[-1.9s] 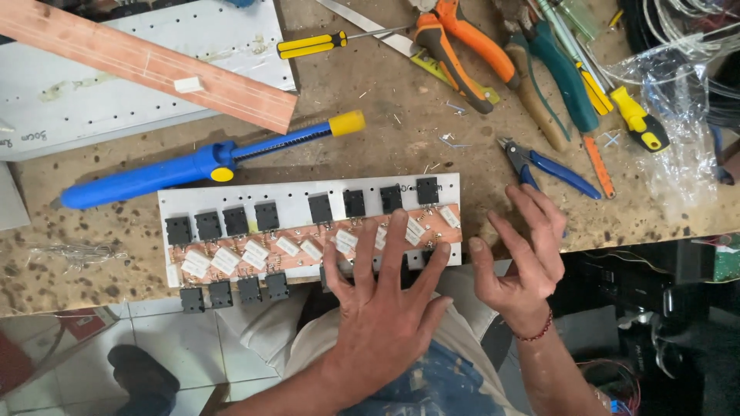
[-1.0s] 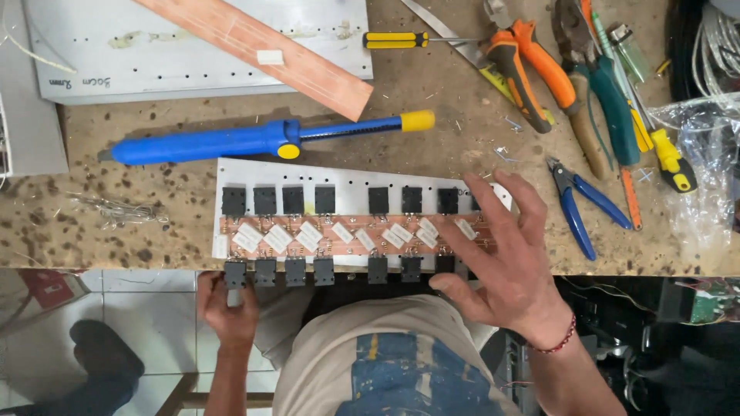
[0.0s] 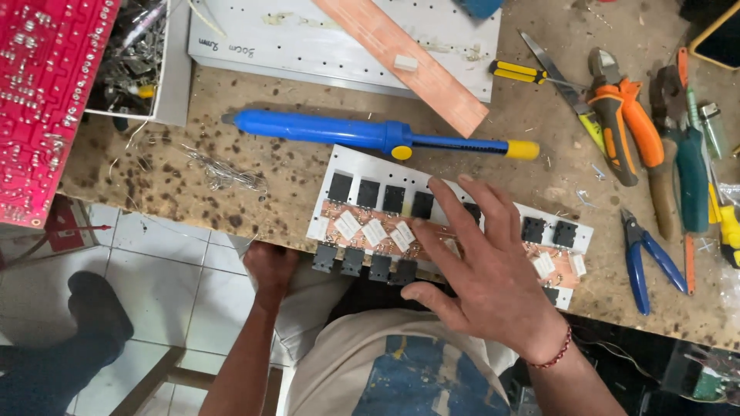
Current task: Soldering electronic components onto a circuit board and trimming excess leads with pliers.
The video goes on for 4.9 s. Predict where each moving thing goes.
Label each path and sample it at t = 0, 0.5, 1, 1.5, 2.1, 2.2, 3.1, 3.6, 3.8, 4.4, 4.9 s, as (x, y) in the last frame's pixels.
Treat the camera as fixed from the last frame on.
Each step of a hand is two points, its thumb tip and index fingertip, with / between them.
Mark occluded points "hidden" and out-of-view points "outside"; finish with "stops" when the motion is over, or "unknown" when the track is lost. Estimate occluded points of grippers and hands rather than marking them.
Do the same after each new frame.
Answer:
copper circuit board with black transistors and white resistors: (445, 247) (433, 248) (426, 251) (434, 243) (453, 243) (452, 244) (463, 255) (458, 246) (429, 236) (430, 237) (456, 249)
blue-handled flush cutters: (643, 251) (643, 251) (643, 251) (643, 251) (643, 251) (643, 251) (643, 251) (643, 251) (643, 251) (660, 263) (564, 328)
left hand: (292, 239)/(277, 243) (288, 238)/(282, 247) (285, 233)/(282, 233) (290, 257)/(290, 261) (337, 237)/(327, 210) (343, 239)/(329, 210) (312, 270)/(317, 252) (306, 224)/(307, 209) (313, 206)/(317, 204) (310, 211)/(311, 208) (341, 231)/(330, 209)
right hand: (403, 294)/(415, 225) (356, 285)/(373, 219) (317, 283)/(321, 207) (516, 297)/(548, 233) (525, 303)/(560, 257) (525, 302)/(560, 260) (541, 304)/(583, 265) (538, 304)/(595, 262) (590, 306)/(648, 261) (679, 290)/(683, 282) (573, 348)/(583, 366)

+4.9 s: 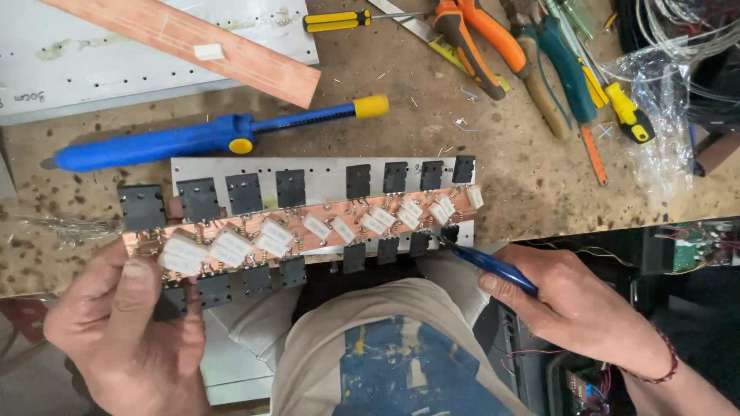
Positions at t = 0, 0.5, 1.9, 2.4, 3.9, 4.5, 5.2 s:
blue-handled flush cutters: (486, 262) (486, 262) (467, 261) (473, 255) (502, 268) (568, 206) (519, 159)
left hand: (146, 259)/(158, 235) (146, 268)/(156, 238) (153, 265)/(167, 241) (160, 265)/(175, 253) (169, 271)/(171, 245) (195, 253)/(176, 222) (213, 255)/(183, 226)
right hand: (485, 282)/(504, 295) (480, 279)/(517, 302) (469, 279)/(485, 298) (474, 271)/(471, 310) (495, 278)/(485, 285) (543, 209)/(565, 213) (515, 176)/(538, 175)

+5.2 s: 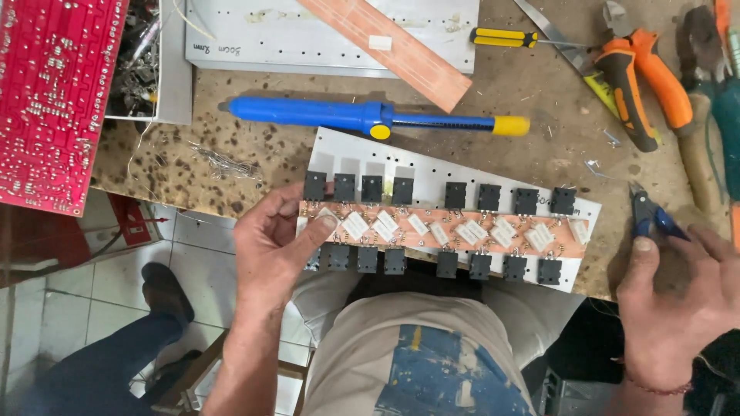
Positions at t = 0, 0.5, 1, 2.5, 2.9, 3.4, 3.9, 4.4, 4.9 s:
copper circuit board with black transistors and white resistors: (437, 229) (439, 226) (445, 227) (447, 257) (449, 270) (456, 281) (467, 291) (438, 234) (435, 215)
blue-handled flush cutters: (652, 220) (652, 223) (652, 223) (489, 322) (497, 327) (508, 337) (521, 342) outside (701, 248)
left hand: (332, 221)/(315, 189) (334, 208)/(303, 188) (324, 210)/(303, 191) (358, 268)/(326, 219) (362, 282)/(330, 228) (367, 295)/(346, 241) (368, 301)/(350, 250) (343, 226)/(321, 186) (327, 196)/(319, 152)
right hand: (642, 235)/(670, 242) (569, 246)/(570, 233) (625, 271)/(675, 232) (510, 328)/(484, 358) (523, 336)/(500, 371) (538, 346)/(539, 398) (529, 351)/(530, 410) outside/(728, 346) (685, 253)/(719, 276)

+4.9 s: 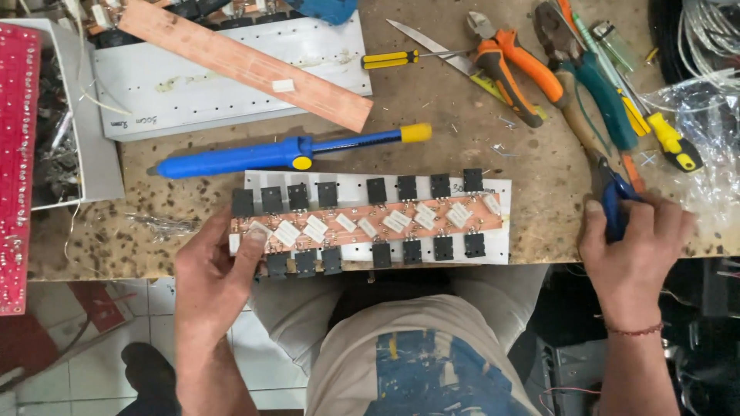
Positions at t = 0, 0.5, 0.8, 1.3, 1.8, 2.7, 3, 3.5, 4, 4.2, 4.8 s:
copper circuit board with black transistors and white resistors: (365, 224) (364, 221) (365, 221) (384, 213) (385, 214) (382, 218) stops
left hand: (258, 231)/(244, 192) (253, 222)/(232, 200) (238, 222)/(224, 196) (254, 227)/(227, 203) (268, 233)/(233, 205) (245, 243)/(230, 213) (244, 247)/(225, 218) (231, 253)/(216, 220) (259, 254)/(237, 243) (261, 253)/(241, 244) (266, 252)/(240, 241)
right hand: (592, 203)/(623, 215) (591, 208)/(603, 203) (532, 222)/(532, 203) (499, 231)/(510, 201) (503, 234)/(516, 201) (518, 238)/(517, 225) (511, 239)/(515, 224) (505, 242)/(515, 223) (499, 248)/(510, 222) (494, 257)/(508, 220) (478, 265)/(511, 219)

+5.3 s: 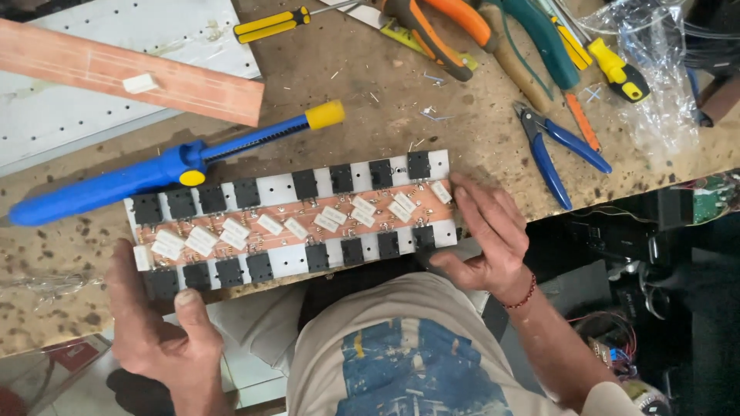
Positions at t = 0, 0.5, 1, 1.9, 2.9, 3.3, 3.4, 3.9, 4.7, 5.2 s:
left hand: (184, 291)/(118, 255) (203, 278)/(127, 247) (385, 301)/(385, 273) (357, 292)/(374, 262) (359, 289)/(374, 262) (358, 288)/(374, 262) (357, 289)/(375, 261) (362, 291)/(374, 262) (383, 266)/(379, 231) (380, 256)/(382, 226)
right hand: (430, 260)/(457, 194) (427, 246)/(453, 194) (431, 251)/(455, 194) (380, 252)/(455, 186) (380, 260)/(455, 192) (383, 253)/(454, 189) (385, 253)/(453, 189) (380, 260)/(455, 193) (425, 255)/(461, 206) (421, 249)/(452, 205)

